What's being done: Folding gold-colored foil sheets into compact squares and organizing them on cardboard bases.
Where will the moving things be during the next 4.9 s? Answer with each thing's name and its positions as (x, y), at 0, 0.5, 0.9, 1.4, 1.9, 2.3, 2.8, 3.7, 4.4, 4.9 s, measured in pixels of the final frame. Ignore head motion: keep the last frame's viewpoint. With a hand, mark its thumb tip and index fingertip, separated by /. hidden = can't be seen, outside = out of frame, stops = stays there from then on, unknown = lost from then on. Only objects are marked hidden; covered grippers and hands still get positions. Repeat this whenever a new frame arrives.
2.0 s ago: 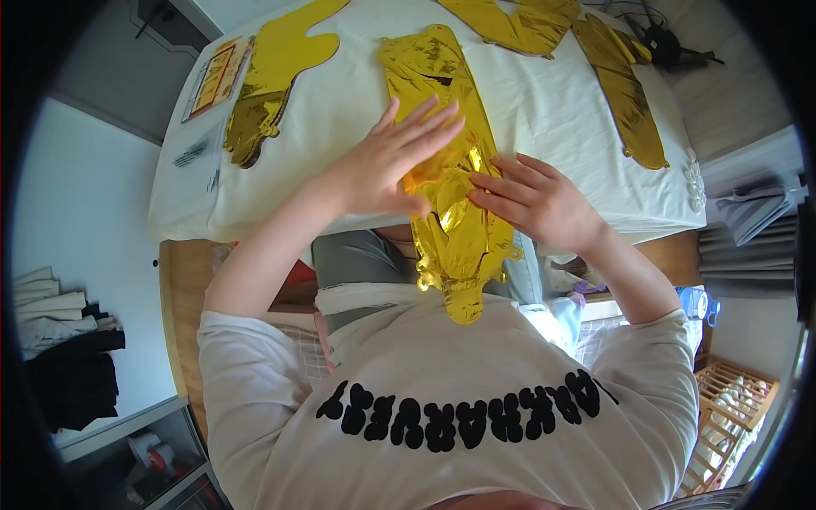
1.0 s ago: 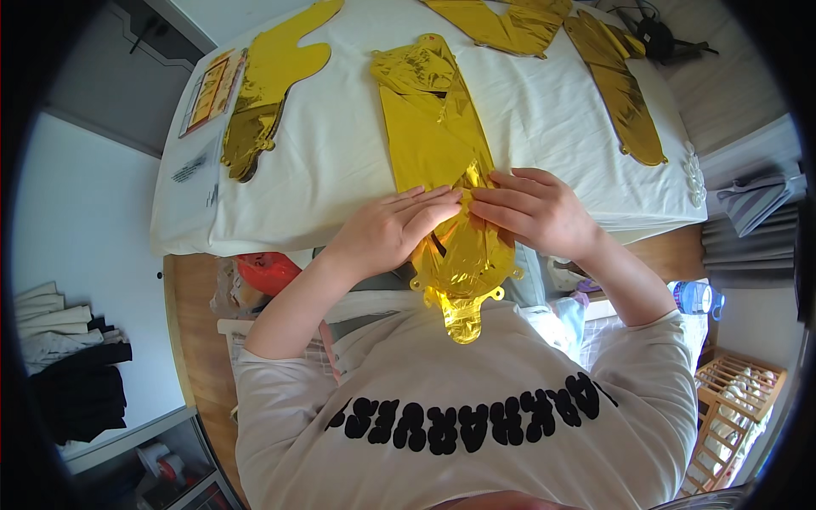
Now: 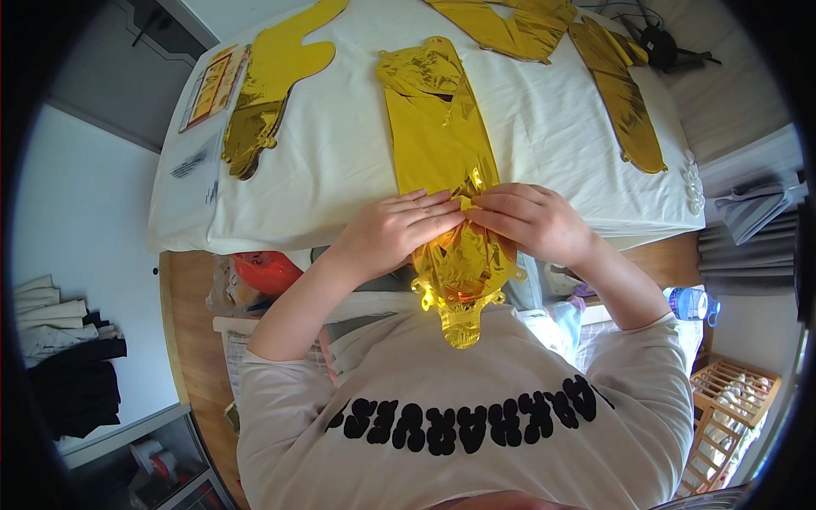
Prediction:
long gold foil balloon: (449, 178) (449, 174) (444, 157) (449, 173) (451, 169) (450, 169) (445, 154) (443, 126) stops
left hand: (434, 234)/(460, 212) (437, 230)/(462, 198) (414, 225)/(433, 195) (433, 230)/(453, 199) (411, 229)/(421, 202) (406, 231)/(418, 213) (407, 217)/(412, 198) (433, 242)/(431, 207) (454, 246)/(450, 204) (449, 246)/(447, 206)
right hand: (501, 233)/(477, 211) (495, 230)/(478, 205) (510, 217)/(491, 194) (494, 224)/(481, 208) (501, 217)/(478, 189) (498, 213)/(481, 189) (504, 200)/(479, 179) (473, 178)/(470, 152) (501, 193)/(503, 137) (505, 204)/(508, 161)

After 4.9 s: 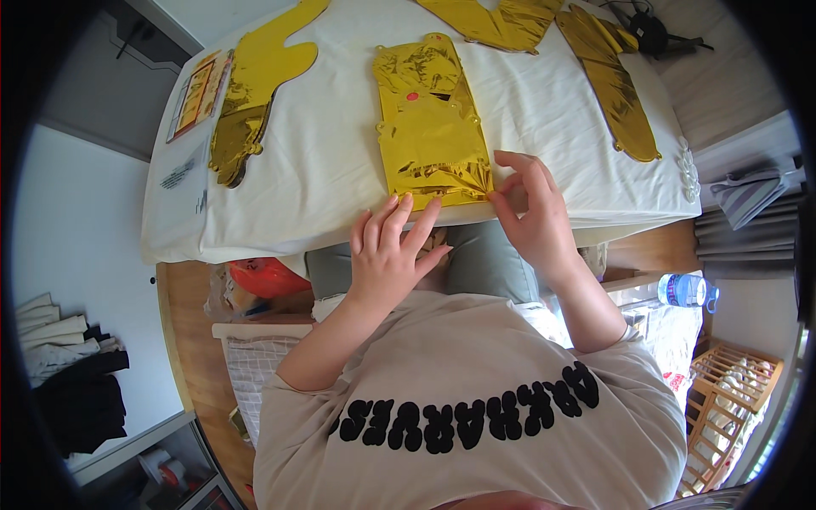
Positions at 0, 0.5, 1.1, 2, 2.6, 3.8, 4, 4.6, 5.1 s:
left hand: (441, 244)/(437, 204) (416, 245)/(416, 207) (395, 243)/(403, 210) (377, 238)/(393, 211) (387, 251)/(402, 214) (402, 165)/(383, 160) (399, 158)/(383, 158) (392, 159)/(385, 136) (402, 160)/(391, 113)
right hand: (496, 199)/(497, 155) (502, 197)/(503, 179) (431, 194)/(406, 156) (435, 195)/(411, 151) (437, 194)/(413, 150) (431, 194)/(411, 142) (432, 194)/(410, 138) (427, 195)/(409, 126) unknown

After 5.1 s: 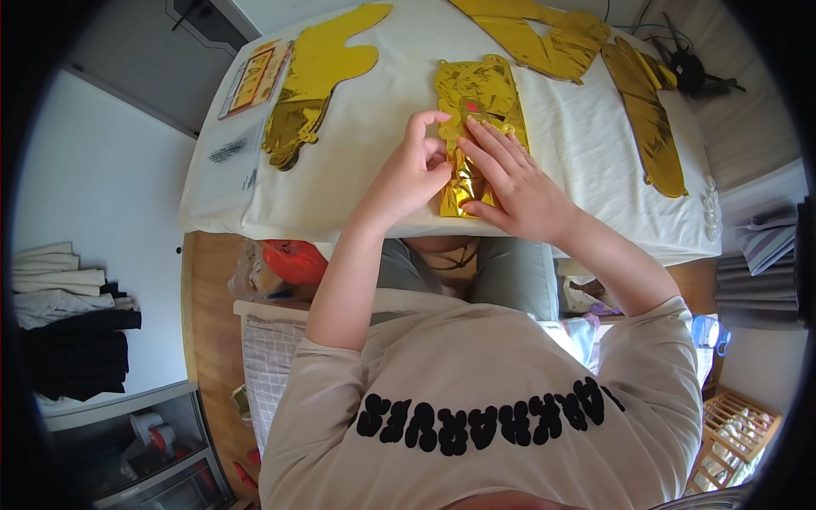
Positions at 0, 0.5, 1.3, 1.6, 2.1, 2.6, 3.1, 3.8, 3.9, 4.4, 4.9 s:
left hand: (449, 169)/(444, 124) (452, 161)/(442, 145) (466, 170)/(466, 158) (462, 171)/(455, 148) (452, 187)/(449, 169) (445, 237)/(456, 198) (443, 143)/(442, 140) (474, 120)/(468, 127) (472, 120)/(467, 125) (464, 126)/(469, 109) (434, 181)/(450, 161)

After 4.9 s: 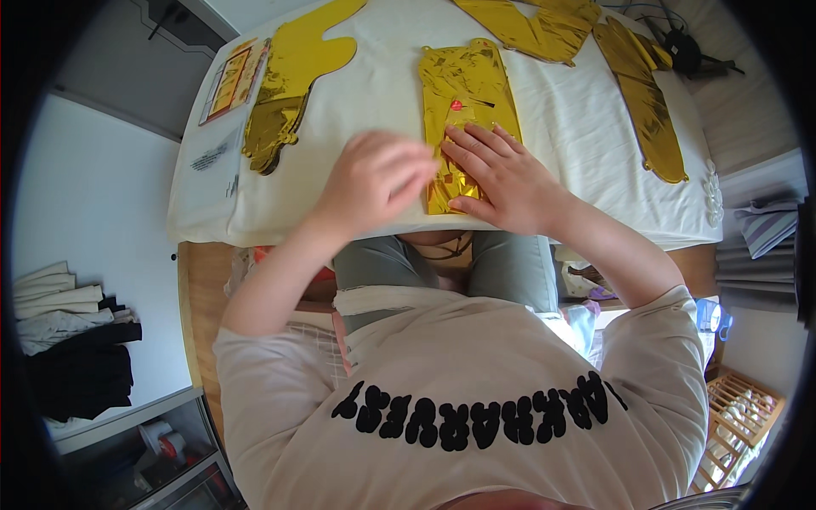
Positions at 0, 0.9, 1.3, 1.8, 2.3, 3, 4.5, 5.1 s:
left hand: (422, 176)/(437, 154) (427, 199)/(414, 191) (442, 192)/(421, 187) (439, 186)/(423, 178) (438, 199)/(419, 187) (432, 196)/(417, 176) (418, 227)/(433, 191) (415, 232)/(435, 206)

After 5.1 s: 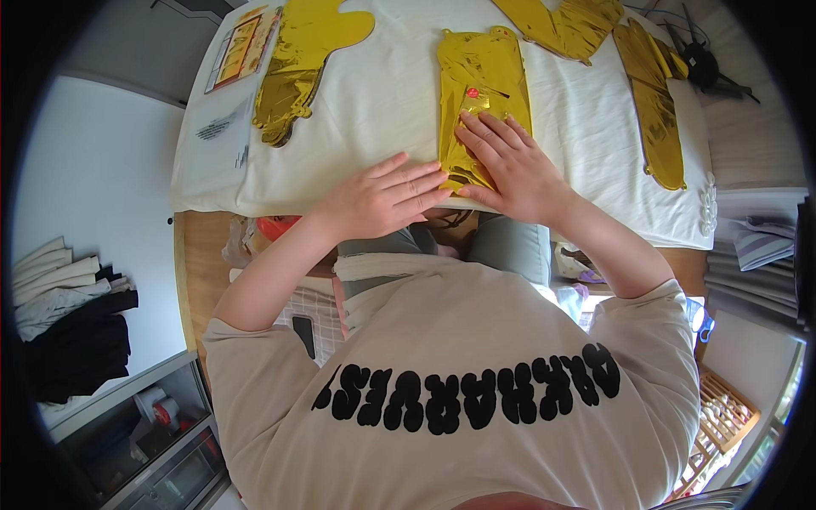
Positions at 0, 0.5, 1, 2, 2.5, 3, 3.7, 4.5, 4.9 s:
left hand: (422, 209)/(444, 187) (441, 182)/(428, 174) (448, 171)/(438, 174) (444, 170)/(423, 159) (437, 204)/(437, 189) (435, 217)/(445, 190) (428, 202)/(436, 162) (445, 216)/(461, 178) (445, 210)/(462, 176)

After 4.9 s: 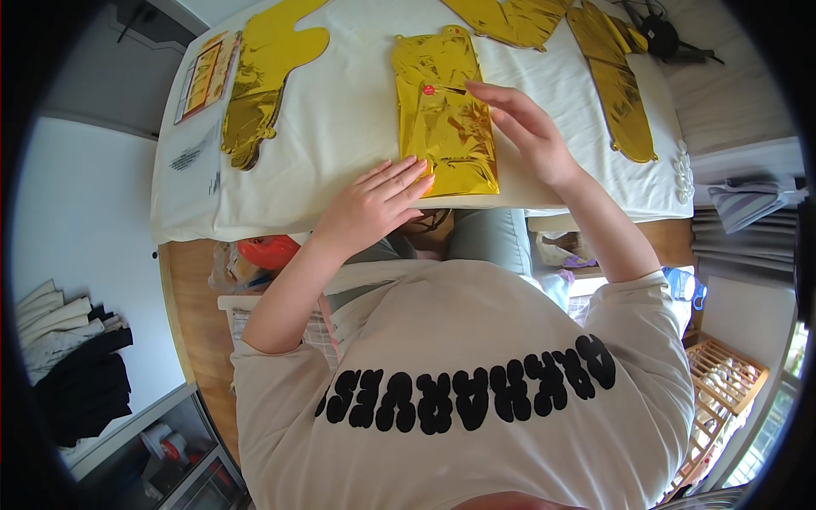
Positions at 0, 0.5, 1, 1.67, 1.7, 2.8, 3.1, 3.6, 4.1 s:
long gold foil balloon: (445, 115) (447, 134) (457, 158) (456, 161) (456, 161) (461, 133) (464, 133) (462, 126) (462, 125)
left hand: (415, 213)/(427, 177) (415, 229)/(429, 202) (428, 215)/(449, 195) (436, 221)/(461, 203) (436, 221)/(462, 204) (439, 181)/(444, 163) (440, 168)/(438, 136) (435, 154)/(425, 130) (429, 158)/(404, 115)
right hand: (491, 118)/(470, 100) (504, 222)/(497, 204) (506, 239)/(502, 237) (497, 216)/(488, 201) (497, 216)/(488, 201) (495, 190)/(494, 169) (495, 172)/(497, 152) (498, 168)/(518, 116) (500, 161)/(517, 109)

